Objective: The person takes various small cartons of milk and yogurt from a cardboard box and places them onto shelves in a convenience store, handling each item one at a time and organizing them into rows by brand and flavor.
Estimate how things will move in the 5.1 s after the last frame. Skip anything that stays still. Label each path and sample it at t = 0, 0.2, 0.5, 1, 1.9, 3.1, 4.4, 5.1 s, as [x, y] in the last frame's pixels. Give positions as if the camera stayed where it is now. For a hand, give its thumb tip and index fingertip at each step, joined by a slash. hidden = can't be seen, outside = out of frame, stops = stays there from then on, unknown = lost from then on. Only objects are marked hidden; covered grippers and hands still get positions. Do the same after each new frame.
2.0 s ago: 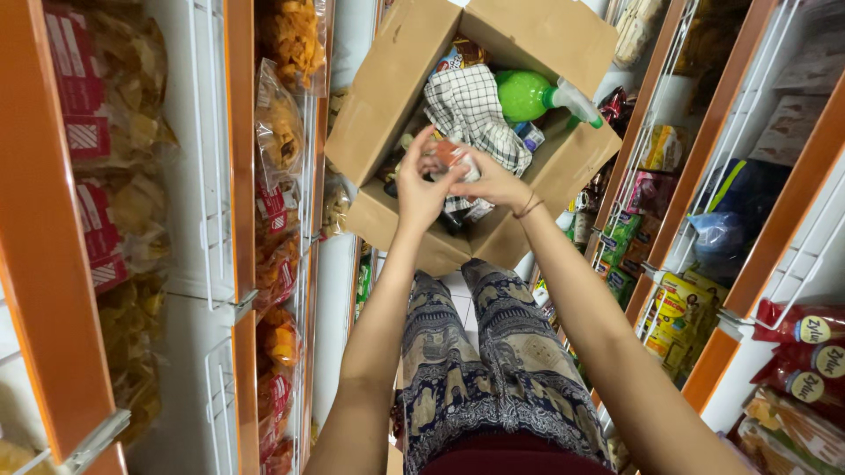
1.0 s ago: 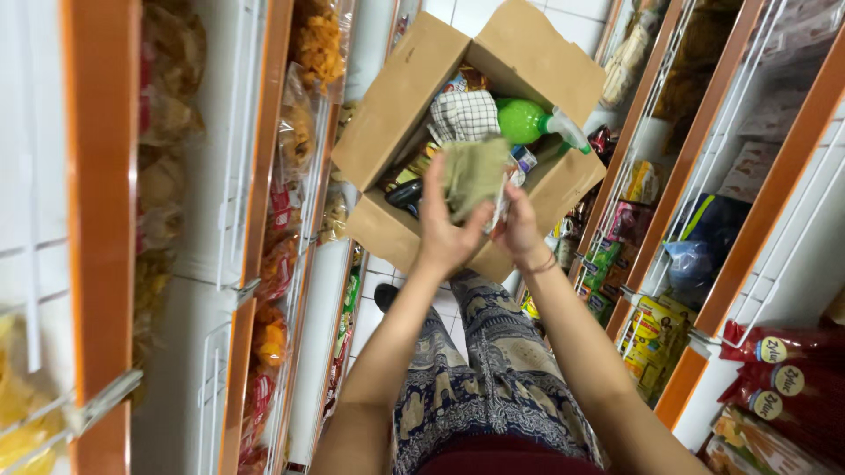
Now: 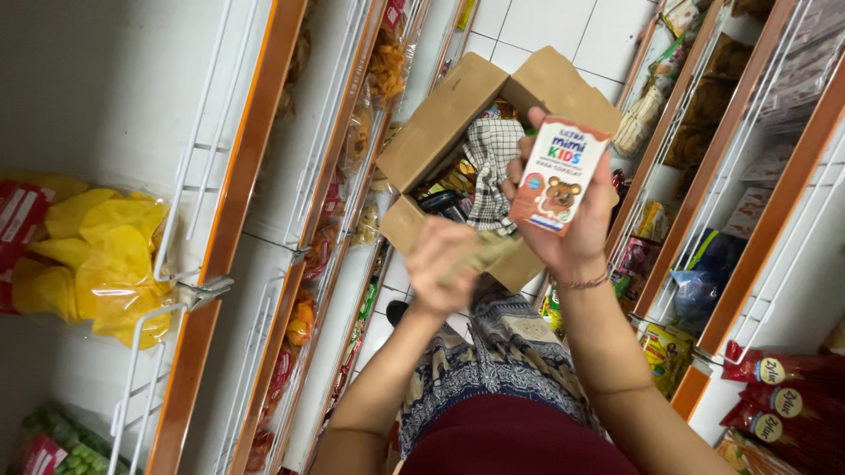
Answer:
chocolate Ultra Mimi Kids milk carton: [558, 174] [535, 200] [545, 180] [464, 253] [423, 227] [546, 182] [617, 173] hidden
olive green cloth: [486, 251] [471, 187] [482, 240] [410, 250] [377, 242] [481, 185] [505, 126] [505, 126]
black and white checkered cloth: [494, 165] [494, 165] [494, 165] [494, 165] [494, 165] [494, 165] [531, 158] [597, 92]
left hand: [483, 261]/[489, 230] [478, 227]/[447, 168] [486, 265]/[486, 226] [442, 268]/[425, 231] [400, 268]/[364, 226] [497, 212]/[478, 167] [520, 134]/[517, 114] [624, 170]/[612, 97]
right hand: [610, 154]/[549, 127] [544, 190]/[512, 154] [559, 176]/[537, 144] [456, 256]/[448, 211] [436, 216]/[409, 169] [504, 209]/[565, 145] [614, 179]/[619, 152] [586, 145]/[547, 132]

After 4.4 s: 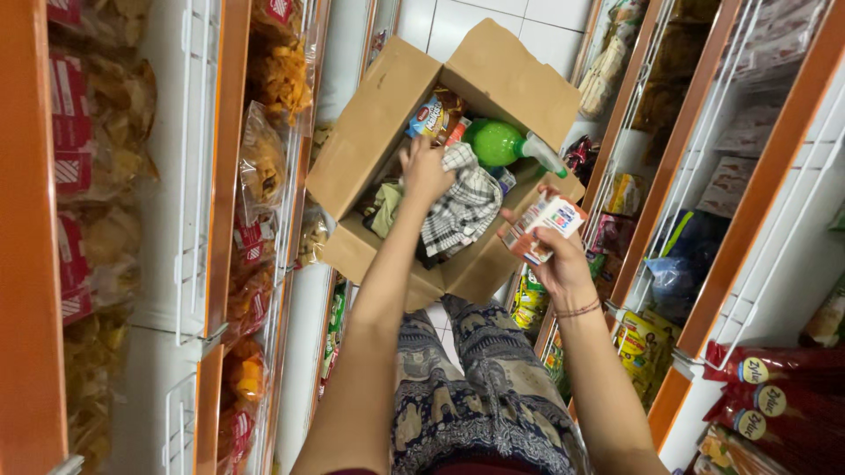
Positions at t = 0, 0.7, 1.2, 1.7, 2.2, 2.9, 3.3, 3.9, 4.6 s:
chocolate Ultra Mimi Kids milk carton: [544, 224] hidden hidden [463, 235] [462, 229] [477, 186] [502, 195] [558, 191] [550, 199]
black and white checkered cloth: [462, 201] [462, 238] [430, 250] [396, 292] [403, 323] hidden [413, 461] [435, 246] [478, 224]
left hand: [451, 169]/[446, 147] [527, 263]/[495, 201] [475, 283]/[475, 223] [407, 229]/[425, 203] [462, 285]/[440, 242] [457, 263]/[430, 197] [486, 275]/[452, 223] [449, 192]/[438, 177] [442, 211]/[421, 189]
right hand: [540, 234]/[545, 198] [496, 217]/[454, 206] [489, 213]/[461, 192] [447, 264]/[432, 228] [478, 236]/[480, 174] [488, 198]/[449, 192] [540, 201]/[492, 142] [513, 193]/[584, 160] [534, 202]/[568, 169]

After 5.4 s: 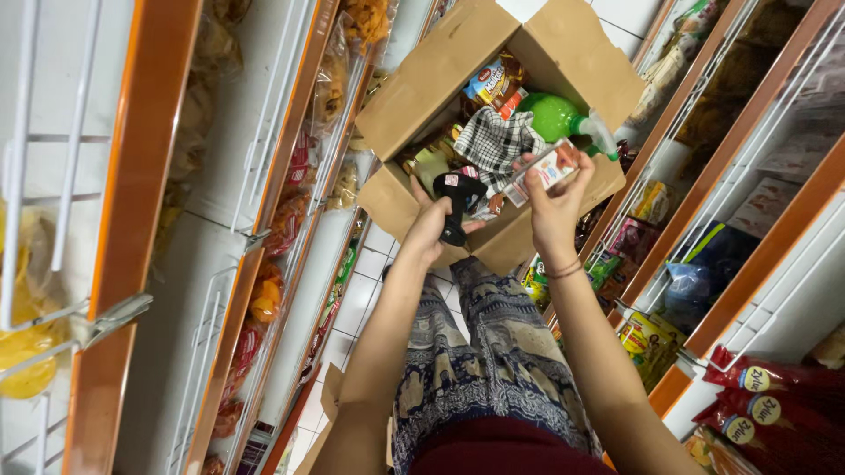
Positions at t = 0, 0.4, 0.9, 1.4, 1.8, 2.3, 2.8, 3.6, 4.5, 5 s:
chocolate Ultra Mimi Kids milk carton: [544, 172] [541, 160] [530, 150] [537, 168] [536, 191] [437, 238] outside outside hidden hidden
black barcode scanner: [457, 202] [439, 180] [485, 231] [457, 181] [474, 173] hidden hidden [448, 181] stops
left hand: [451, 207]/[412, 179] [469, 233]/[454, 204] [496, 267]/[477, 242] [467, 221]/[443, 178] [488, 206]/[479, 183] [427, 299]/[395, 236] outside outside outside outside
right hand: [532, 169]/[564, 148] [533, 155]/[557, 134] [522, 145]/[538, 121] [527, 166]/[550, 142] [525, 191]/[554, 162] [461, 262]/[490, 195] outside outside unknown

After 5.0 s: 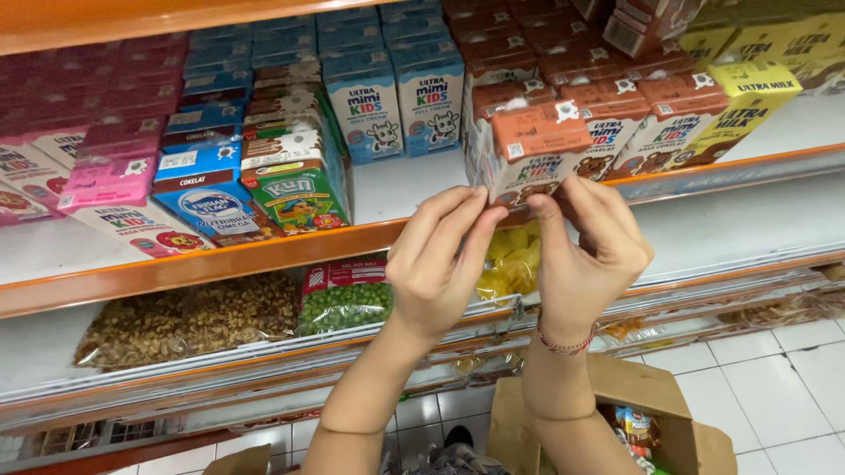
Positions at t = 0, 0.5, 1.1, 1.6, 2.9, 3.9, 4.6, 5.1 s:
chocolate Ultra Mimi Kids milk carton: [531, 153] [526, 140] [527, 138] [516, 140] hidden hidden hidden hidden
left hand: [496, 210]/[478, 190] [498, 200]/[476, 173] [484, 207]/[509, 145] [483, 205]/[501, 144] outside [599, 464]/[609, 420] [614, 465]/[612, 444] outside
right hand: [537, 194]/[565, 171] [532, 187]/[564, 167] [537, 186]/[561, 177] [533, 189]/[561, 177] outside outside outside outside

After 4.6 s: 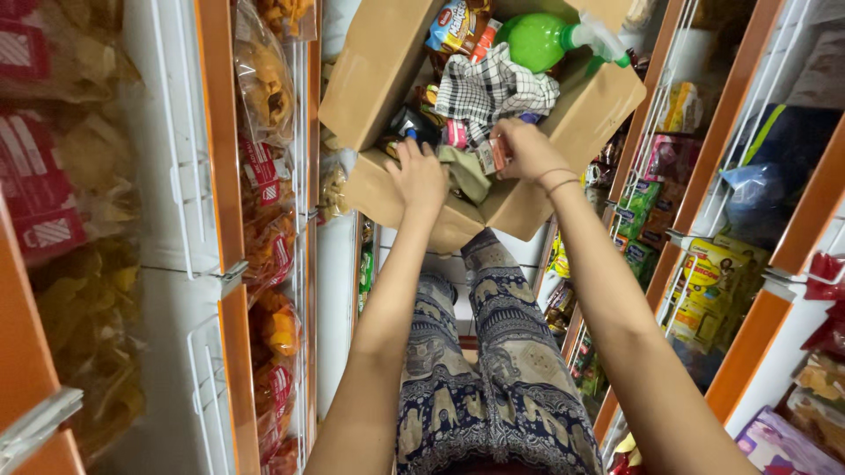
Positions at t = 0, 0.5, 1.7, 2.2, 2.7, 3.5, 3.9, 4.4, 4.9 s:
chocolate Ultra Mimi Kids milk carton: [494, 154] [513, 202] outside hidden hidden hidden hidden hidden hidden
left hand: [440, 161]/[425, 143] [489, 215]/[491, 182] outside unknown
right hand: [498, 170]/[494, 134] [537, 206]/[538, 151] outside unknown

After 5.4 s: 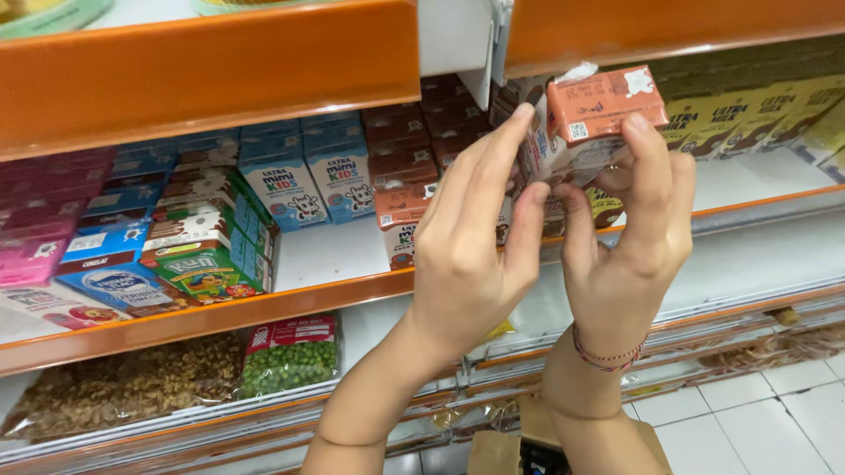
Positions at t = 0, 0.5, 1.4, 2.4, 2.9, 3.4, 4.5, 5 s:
chocolate Ultra Mimi Kids milk carton: [591, 125] [580, 122] [558, 119] [561, 108] [528, 136] [528, 136] hidden hidden
left hand: [536, 185]/[513, 119] [559, 211]/[513, 95] [523, 241]/[485, 168] [532, 232]/[496, 159] [518, 262]/[482, 191] [619, 418]/[633, 371] outside outside/[601, 466]
right hand: [576, 184]/[631, 136] [549, 180]/[606, 120] [517, 179]/[593, 137] [528, 167]/[589, 129] [525, 195]/[594, 164] [689, 401]/[720, 393] outside outside

